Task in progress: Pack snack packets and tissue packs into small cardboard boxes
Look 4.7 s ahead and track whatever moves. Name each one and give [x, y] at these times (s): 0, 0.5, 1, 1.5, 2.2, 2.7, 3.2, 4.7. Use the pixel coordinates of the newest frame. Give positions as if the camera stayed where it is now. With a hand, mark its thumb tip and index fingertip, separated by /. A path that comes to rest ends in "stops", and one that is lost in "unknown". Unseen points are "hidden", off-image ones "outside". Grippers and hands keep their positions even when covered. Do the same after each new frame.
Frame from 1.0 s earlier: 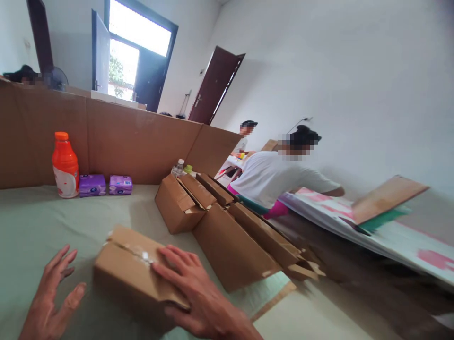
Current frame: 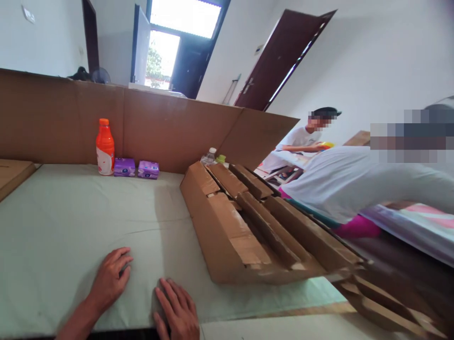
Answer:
left hand: [126, 266]/[134, 262] [124, 272]/[133, 267] [123, 273]/[132, 268] [124, 270]/[132, 266] [126, 266]/[132, 264] [155, 256]/[162, 244] [173, 263]/[183, 247] [235, 283]/[221, 238]
right hand: [161, 312]/[155, 290] [161, 312]/[155, 296] [161, 311]/[156, 297] [162, 310]/[155, 297] [162, 303]/[156, 293] [166, 295]/[159, 285] [232, 300]/[222, 293] [252, 230]/[243, 231]

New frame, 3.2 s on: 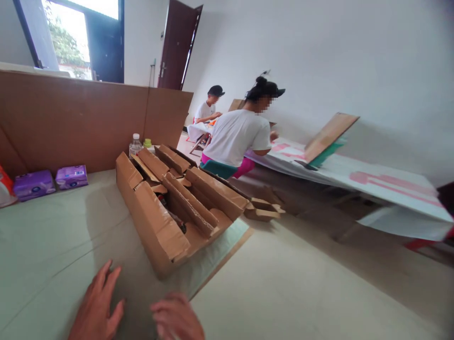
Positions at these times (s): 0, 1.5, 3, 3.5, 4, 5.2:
small cardboard box: [160, 231] [168, 233] [170, 226] stops
small cardboard box: [131, 179] [131, 179] [131, 179] [131, 179] [125, 187] [130, 186]
red and gold rice cracker packet: hidden hidden [171, 173] [69, 184] [46, 170] [46, 170]
left hand: [115, 297]/[122, 270] [173, 285]/[154, 241] [164, 269]/[160, 233] [75, 247]/[74, 231] [73, 243]/[78, 234] [74, 241]/[79, 235]
right hand: [170, 313]/[160, 311] [174, 222]/[170, 224] [168, 150]/[168, 157] [52, 170]/[56, 175] [96, 154]/[94, 156] [125, 181]/[127, 178]

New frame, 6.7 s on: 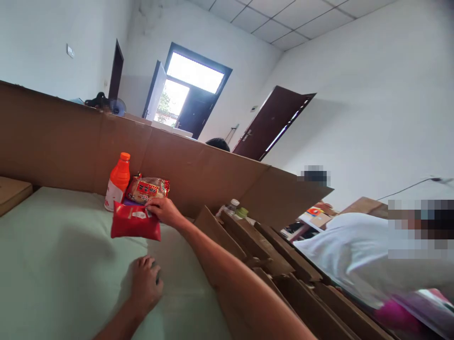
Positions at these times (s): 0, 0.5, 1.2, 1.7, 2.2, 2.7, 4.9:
red snack pouch: [135, 222] [115, 207] stops
red-edged clear snack packet: hidden hidden hidden hidden hidden outside [156, 220]
left hand: [163, 276]/[160, 271] [156, 269]/[161, 265] [189, 268]/[189, 256] [216, 277]/[217, 254] [214, 274]/[214, 259] [222, 280]/[217, 266] [173, 274]/[178, 272]
right hand: [152, 207]/[146, 208] [247, 225]/[238, 224] outside/[392, 338] outside unknown

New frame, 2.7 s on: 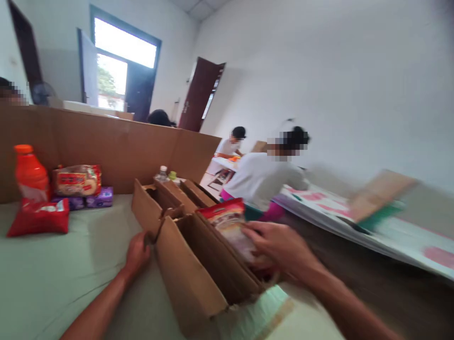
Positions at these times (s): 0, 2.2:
red-edged clear snack packet: [238, 236] [91, 214]
left hand: [153, 242]/[149, 233] [111, 257]/[118, 252]
right hand: [244, 228]/[242, 236] [176, 201]/[176, 200]

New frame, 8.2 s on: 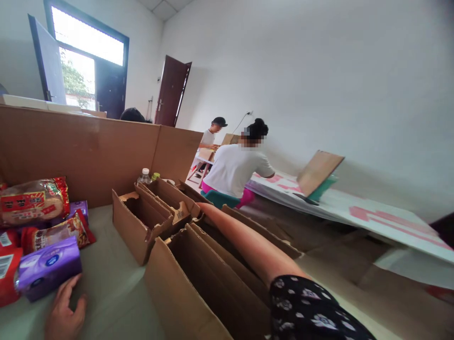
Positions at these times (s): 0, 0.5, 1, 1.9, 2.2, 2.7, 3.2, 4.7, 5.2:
white and red grain packet: [7, 276] [7, 276] [7, 276] [7, 276] [7, 276] [7, 276] [7, 276] outside outside
red and white snack packet: hidden hidden hidden [172, 177] [42, 219] [3, 264] stops
left hand: [80, 292]/[80, 277] [80, 295]/[84, 281] [81, 295]/[87, 282] [94, 292]/[90, 285] [93, 293]/[86, 280] [82, 292]/[77, 271] [72, 292]/[68, 271] outside unknown

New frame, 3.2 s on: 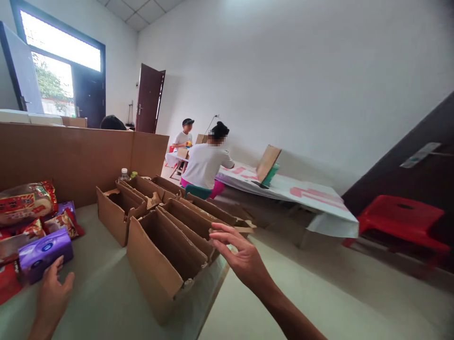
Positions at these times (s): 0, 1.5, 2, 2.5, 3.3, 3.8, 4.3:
small cardboard box: [165, 260] [165, 260] [165, 260] [166, 266] outside outside outside
white and red grain packet: [8, 281] outside outside stops
purple tissue pack: [46, 255] [46, 255] [46, 255] [46, 255] [46, 255] [46, 255] [45, 269]
left hand: [68, 270]/[63, 258] outside unknown

